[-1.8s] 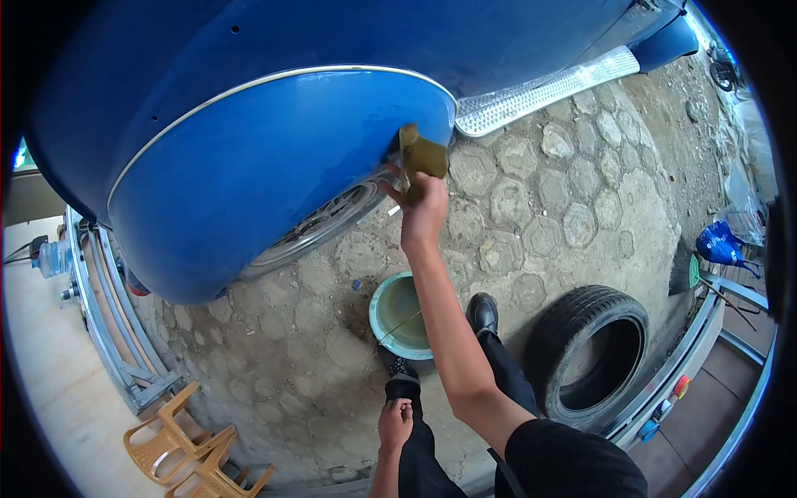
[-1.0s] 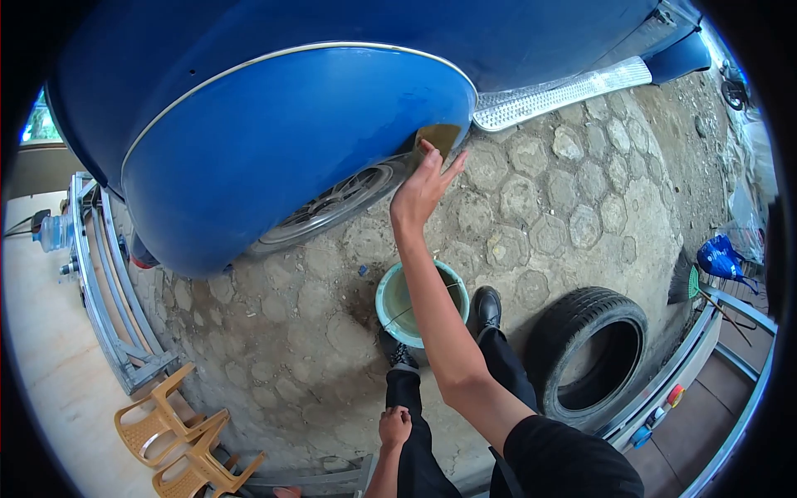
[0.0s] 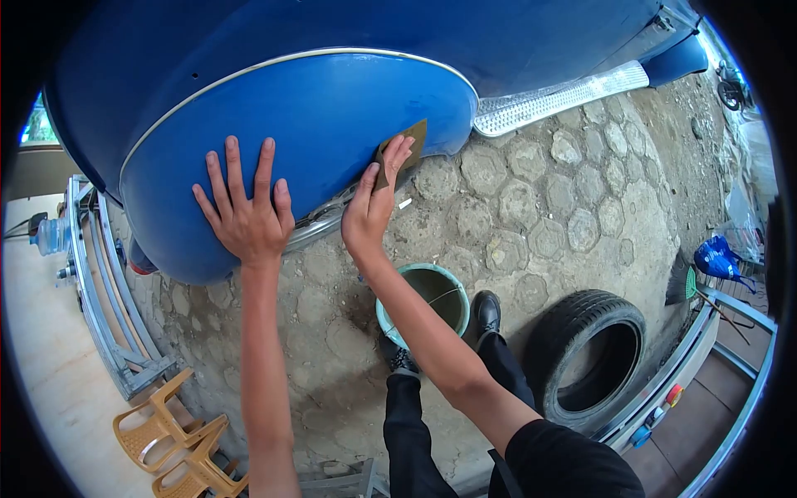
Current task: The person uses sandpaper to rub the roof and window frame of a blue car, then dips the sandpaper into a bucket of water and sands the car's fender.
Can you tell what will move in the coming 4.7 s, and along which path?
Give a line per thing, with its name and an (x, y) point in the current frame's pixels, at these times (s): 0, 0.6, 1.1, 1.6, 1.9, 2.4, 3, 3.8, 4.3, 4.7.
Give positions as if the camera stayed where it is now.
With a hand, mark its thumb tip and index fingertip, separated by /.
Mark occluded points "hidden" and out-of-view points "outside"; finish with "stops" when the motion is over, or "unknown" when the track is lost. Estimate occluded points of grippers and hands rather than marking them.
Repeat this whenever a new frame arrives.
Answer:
olive-brown sandpaper sheet: (400, 152) (421, 141) (381, 167) (408, 152) (393, 158) (425, 156) (406, 158) (375, 178) (403, 164) (373, 174)
left hand: (275, 178)/(269, 139) (275, 182)/(268, 142) (255, 192)/(263, 153) stops
right hand: (371, 162)/(401, 133) (398, 140)/(421, 130) (363, 171)/(394, 147) (397, 146)/(423, 138) (375, 159)/(413, 145) (424, 148)/(413, 144) (406, 153)/(416, 147) (360, 168)/(393, 155) (383, 162)/(407, 155) (356, 166)/(389, 145)

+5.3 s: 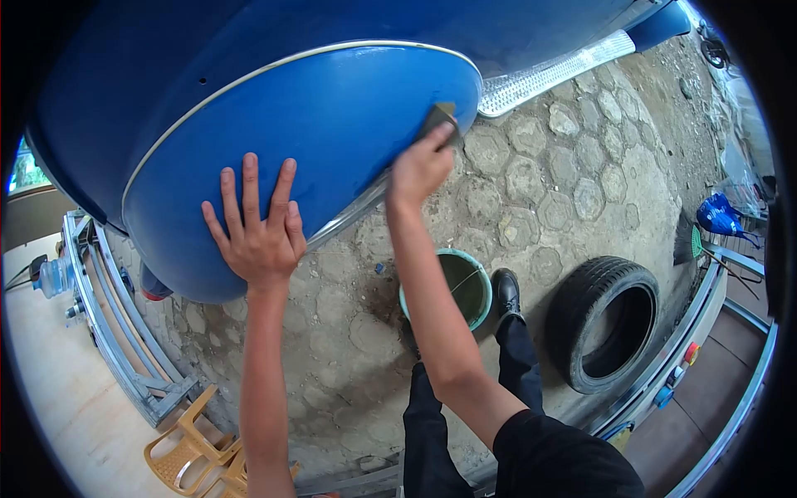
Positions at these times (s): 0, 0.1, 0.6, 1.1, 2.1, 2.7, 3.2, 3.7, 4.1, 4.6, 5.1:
olive-brown sandpaper sheet: (438, 126) (407, 129) (435, 160) (472, 103) (449, 135) (455, 140) (425, 155) (423, 153) (460, 134) (445, 135) (447, 137)
right hand: (430, 128)/(435, 121) (396, 138)/(425, 111) (457, 160)/(456, 150) (452, 109)/(461, 93) (415, 140)/(438, 123) (439, 131)/(448, 129) (427, 145)/(426, 140) (406, 151)/(428, 140) (452, 127)/(441, 134) (428, 135)/(442, 127) (439, 132)/(437, 131)

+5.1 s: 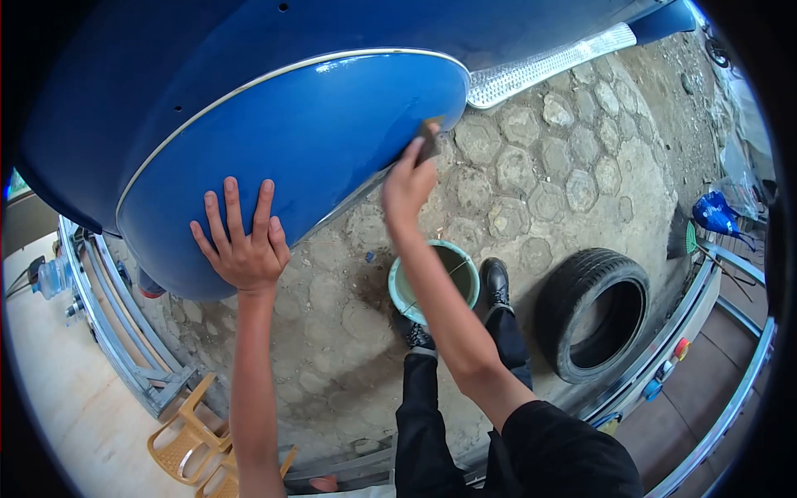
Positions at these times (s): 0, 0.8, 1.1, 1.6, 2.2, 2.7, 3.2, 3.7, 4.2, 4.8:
olive-brown sandpaper sheet: (428, 139) (426, 135) (498, 187) (423, 145) (422, 133) (424, 126) (513, 183) (455, 146) (469, 158) (427, 131)
right hand: (420, 136)/(419, 132) (435, 140)/(442, 135) (490, 174)/(494, 175) (391, 159)/(414, 145) (385, 166)/(404, 133) (399, 163)/(414, 132) (492, 196)/(486, 185) (464, 176)/(470, 164) (462, 170)/(454, 177) (407, 148)/(433, 122)

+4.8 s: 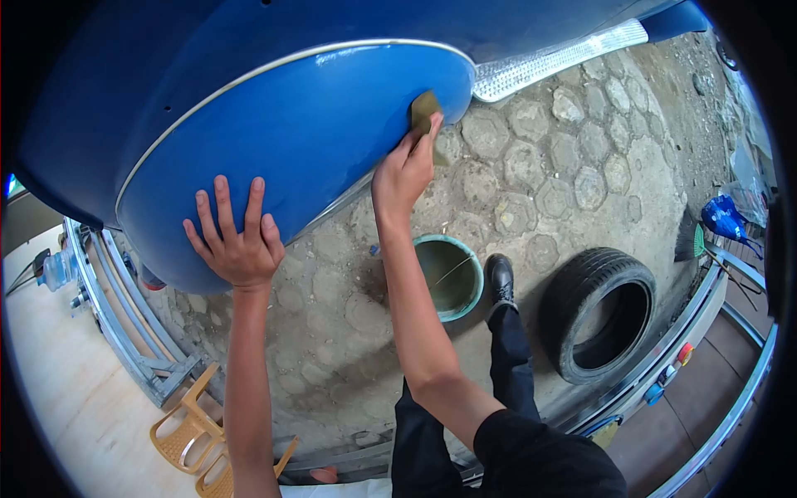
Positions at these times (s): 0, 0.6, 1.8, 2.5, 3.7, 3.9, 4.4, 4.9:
olive-brown sandpaper sheet: (427, 124) (418, 130) (426, 148) (442, 121) (452, 117) (426, 139) (427, 145) (437, 132)
right hand: (406, 142)/(433, 116) (408, 143)/(425, 122) (399, 165)/(426, 124) (413, 149)/(436, 103) (419, 124)/(441, 113) (402, 143)/(427, 124) (400, 141)/(427, 122) (412, 130)/(442, 111)

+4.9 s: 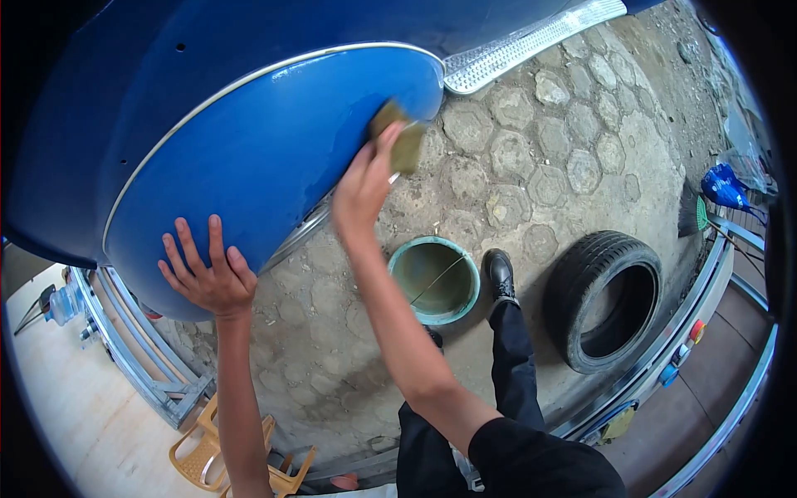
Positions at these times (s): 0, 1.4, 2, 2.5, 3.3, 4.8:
olive-brown sandpaper sheet: (397, 137) (391, 159) (352, 183) (390, 135) (383, 126) (370, 149)
right hand: (369, 139)/(400, 114) (381, 144)/(382, 144) (335, 166)/(366, 148) (351, 144)/(394, 122) (336, 152)/(377, 116) (351, 160)/(382, 122)

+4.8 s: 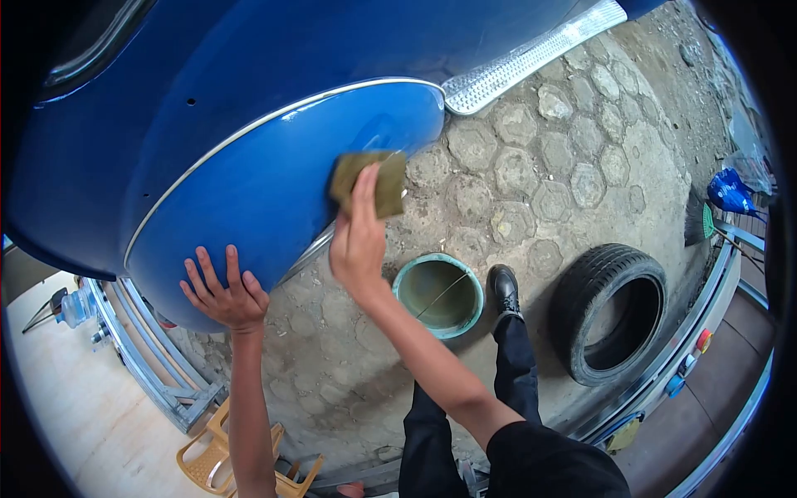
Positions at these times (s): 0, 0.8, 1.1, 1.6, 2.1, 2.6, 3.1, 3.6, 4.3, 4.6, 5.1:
olive-brown sandpaper sheet: (369, 183) (415, 160) (389, 187) (371, 206) (356, 217) (384, 188) (369, 193) (407, 138) (395, 139) (403, 127) (339, 202)
right hand: (352, 194)/(379, 157) (387, 165)/(405, 154) (371, 178)/(374, 172) (342, 205)/(353, 200) (351, 202)/(344, 195) (348, 190)/(372, 177) (353, 185)/(383, 164) (360, 145)/(400, 125) (348, 164)/(388, 130) (353, 151)/(394, 118) (317, 209)/(345, 161)

